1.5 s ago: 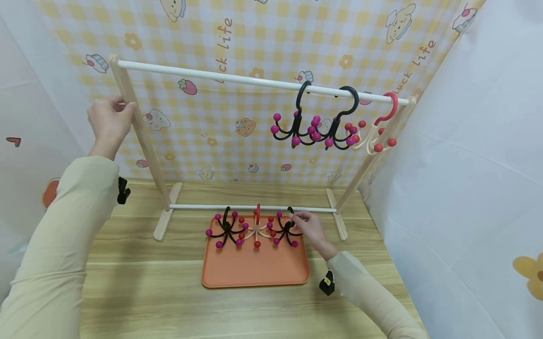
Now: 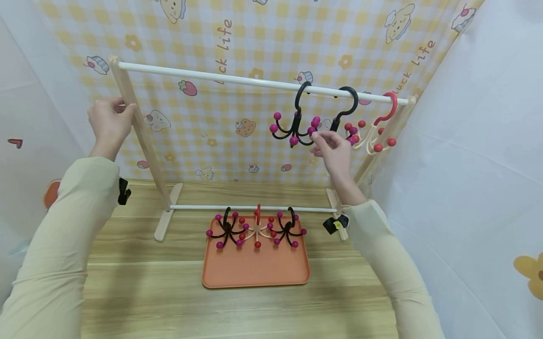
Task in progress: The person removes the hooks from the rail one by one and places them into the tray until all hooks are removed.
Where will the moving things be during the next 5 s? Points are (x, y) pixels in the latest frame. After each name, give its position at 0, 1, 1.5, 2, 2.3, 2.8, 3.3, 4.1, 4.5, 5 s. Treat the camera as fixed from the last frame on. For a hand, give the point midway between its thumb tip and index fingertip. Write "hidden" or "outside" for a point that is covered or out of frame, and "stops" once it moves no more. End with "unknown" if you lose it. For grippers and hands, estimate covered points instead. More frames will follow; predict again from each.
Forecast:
black hook with magenta balls: (295, 124) (295, 127) (297, 126) (300, 116) (298, 123) (288, 152) (267, 187) (242, 227) (230, 244) (225, 257)
right hand: (311, 133) (292, 96) (293, 95) (298, 87) (299, 95) (287, 126) (266, 165) (239, 211) (227, 232) (218, 248)

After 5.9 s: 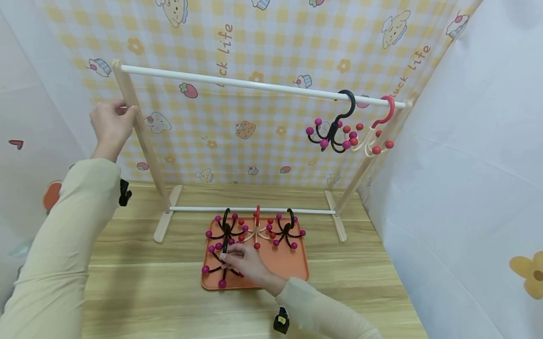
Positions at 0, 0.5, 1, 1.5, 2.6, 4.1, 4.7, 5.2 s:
black hook with magenta balls: (333, 131) (333, 131) (333, 131) (333, 131) (333, 131) (335, 119) (325, 144) (309, 167)
right hand: (217, 258) (216, 257) (237, 233) (273, 176) (359, 102) (350, 88) (335, 112) (316, 142)

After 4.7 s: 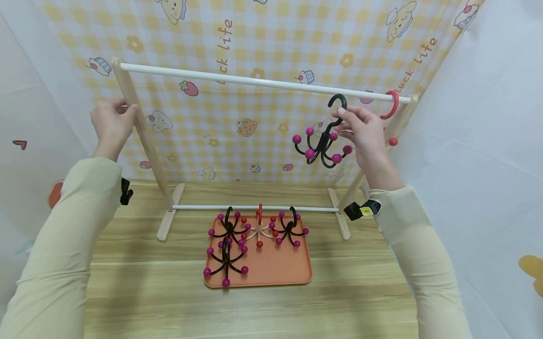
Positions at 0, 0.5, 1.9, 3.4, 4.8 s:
black hook with magenta balls: (324, 142) (309, 167) (275, 226) (261, 255) (262, 255)
right hand: (337, 108) (318, 139) (275, 209) (260, 244) (278, 226)

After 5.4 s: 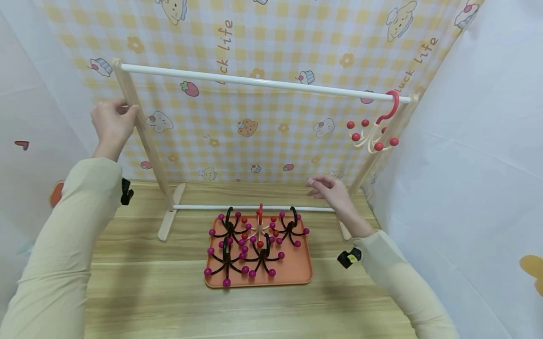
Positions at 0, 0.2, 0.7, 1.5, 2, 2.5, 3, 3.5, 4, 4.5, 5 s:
cream and red hook with red balls: (375, 129) (375, 129) (375, 129) (375, 129) (375, 129) (375, 128) (376, 128) (360, 156) (341, 179) (332, 192) (324, 212)
right hand: (307, 180) (322, 164) (364, 133) (401, 108) (387, 106) (390, 100) (395, 96) (373, 125) (353, 152) (342, 169) (330, 191)

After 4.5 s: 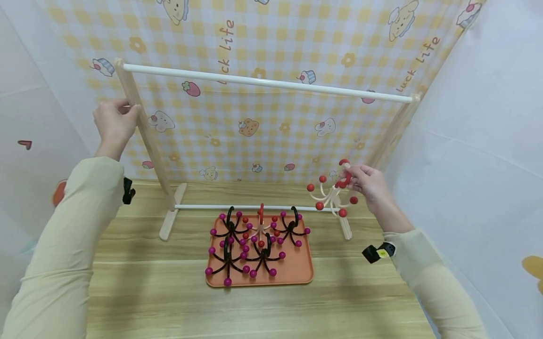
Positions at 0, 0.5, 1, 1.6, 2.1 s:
cream and red hook with red balls: (333, 192) (325, 212) (314, 231) (302, 248) (296, 256)
right hand: (343, 169) (331, 191) (320, 211) (305, 234) (298, 242)

